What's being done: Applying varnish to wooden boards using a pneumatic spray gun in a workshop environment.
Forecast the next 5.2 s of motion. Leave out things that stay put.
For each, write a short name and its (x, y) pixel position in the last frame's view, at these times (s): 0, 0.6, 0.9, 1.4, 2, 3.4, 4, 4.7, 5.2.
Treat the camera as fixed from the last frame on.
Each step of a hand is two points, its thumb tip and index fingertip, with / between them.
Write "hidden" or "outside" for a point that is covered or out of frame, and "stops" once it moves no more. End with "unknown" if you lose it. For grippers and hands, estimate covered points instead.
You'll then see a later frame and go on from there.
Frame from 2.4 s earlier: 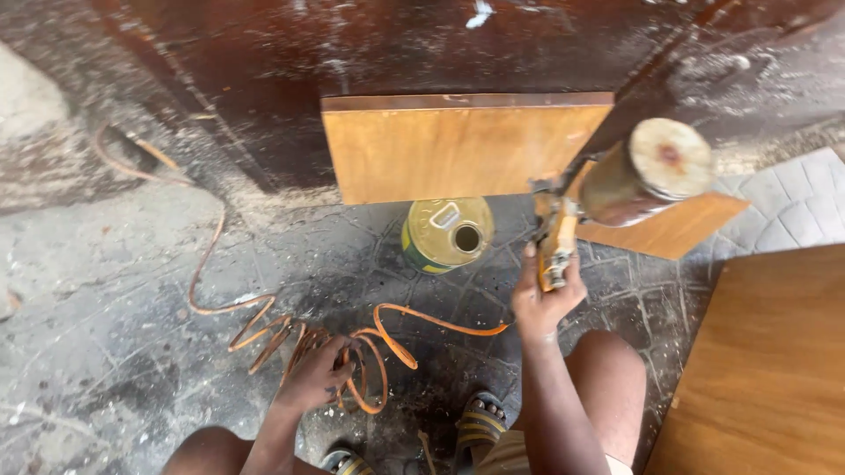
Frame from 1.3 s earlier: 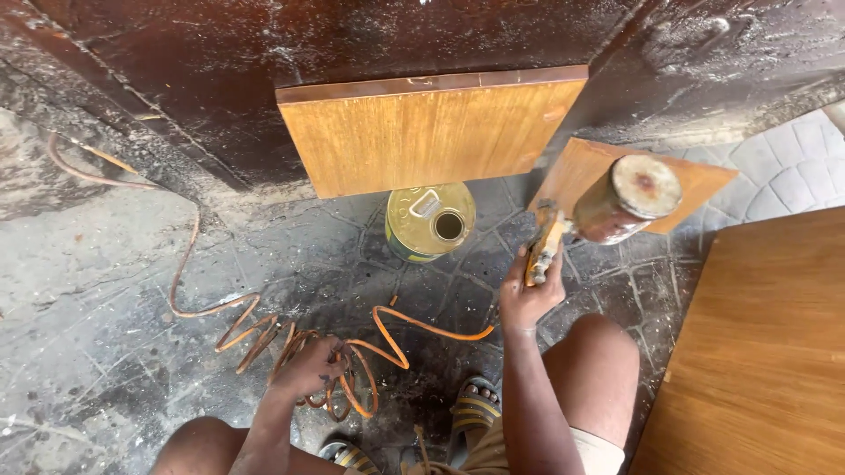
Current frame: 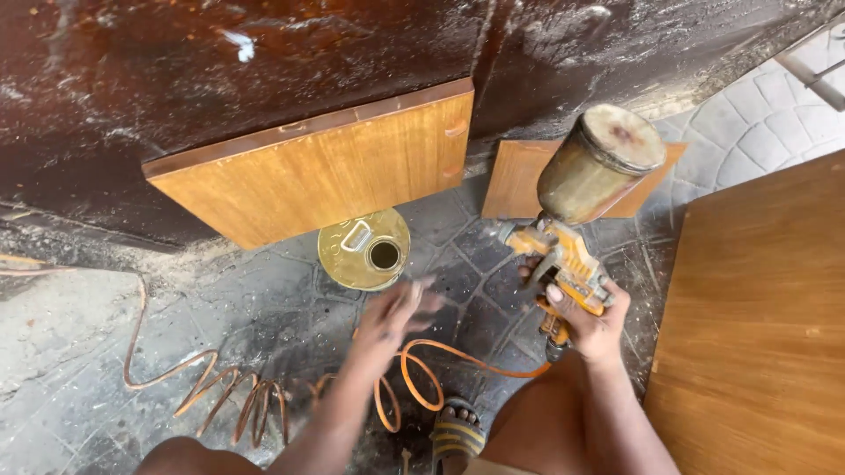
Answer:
orange spray gun with metal cup: (574, 231) (548, 210) (519, 183) (585, 122) (403, 267) (310, 337) (489, 378) (502, 365) (482, 344)
rectangular wooden board: (330, 165) (330, 165) (330, 165) (330, 165) (330, 165) (330, 165) (330, 165) (317, 159) (154, 202)
orange coiled air hose: (264, 406) (264, 406) (270, 387) (281, 374) (295, 410) (178, 405) (243, 400) stops
left hand: (418, 302)/(433, 291) (454, 264)/(457, 249) (329, 385)/(328, 379) (318, 406)/(313, 385) (311, 385)/(315, 379) (242, 360)/(233, 350) (326, 303)/(302, 275) (424, 118)/(412, 111) outside
right hand: (547, 292)/(547, 256) (537, 258)/(543, 251) (516, 222)/(520, 221) (562, 185)/(564, 162) (409, 348)/(425, 313) (296, 378)/(314, 341) (461, 421)/(494, 399) (473, 401)/(502, 375) (455, 379)/(482, 353)

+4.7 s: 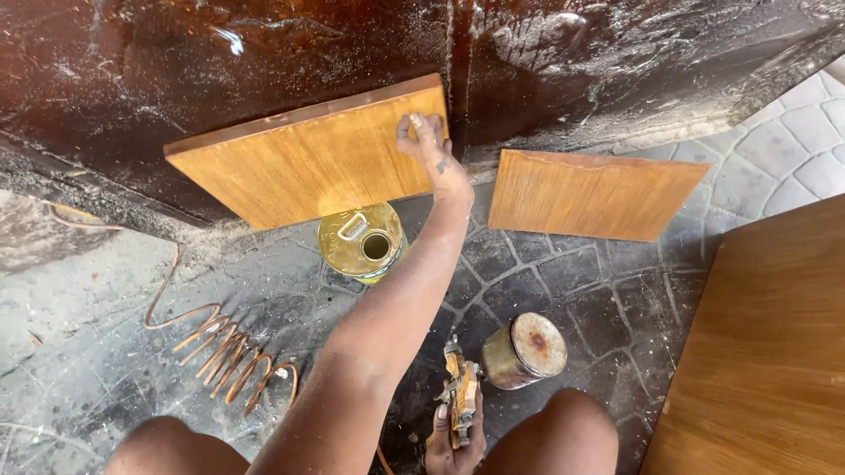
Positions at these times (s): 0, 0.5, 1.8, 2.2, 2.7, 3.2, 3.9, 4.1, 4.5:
orange spray gun with metal cup: (481, 375) (465, 351) (479, 359) (491, 369) (469, 362) (501, 240) (344, 112) (262, 141) (249, 240)
rectangular wooden board: (323, 156) (165, 172) (385, 161) (343, 185) (319, 170) (311, 164) stops
left hand: (413, 122)/(412, 118) outside (267, 89)/(264, 42) (216, 184)/(200, 161) (195, 151)/(197, 170) (158, 157)/(206, 164) (134, 305)/(166, 298) (129, 316)/(157, 305) (184, 282)/(222, 265)
right hand: (444, 406)/(479, 386) (431, 381)/(464, 361) (444, 381)/(479, 366) (453, 391)/(489, 376) (434, 390)/(471, 371) (466, 281)/(492, 248) (333, 156)/(335, 132) (260, 195)/(267, 171) (248, 295)/(260, 245)

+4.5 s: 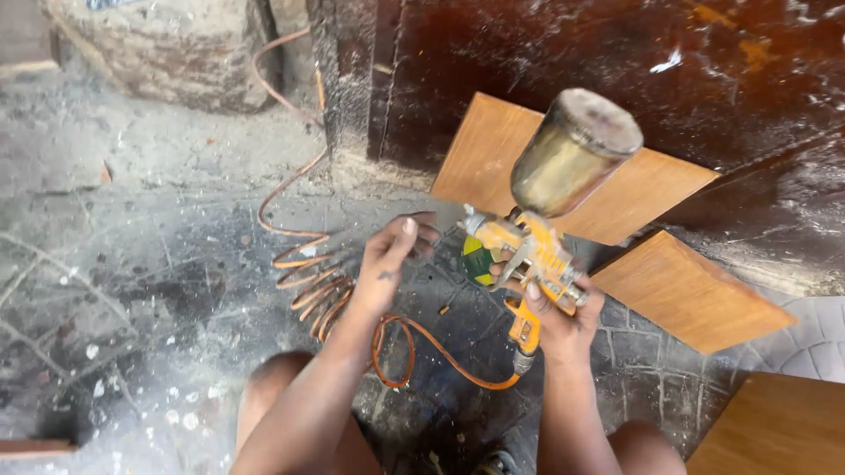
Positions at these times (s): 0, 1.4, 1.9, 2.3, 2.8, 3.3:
orange spray gun with metal cup: (541, 227) (555, 211) (645, 271) (551, 257) (559, 273) (587, 303)
left hand: (419, 224)/(437, 220) (447, 309)/(435, 291) (460, 314)/(455, 289) (434, 279)/(424, 269) (435, 284)/(429, 274) (426, 241)/(421, 233)
right hand: (521, 276)/(537, 234) (517, 247)/(542, 231) (595, 283)/(631, 278) (510, 279)/(539, 269) (520, 293)/(545, 282) (544, 316)/(572, 312)

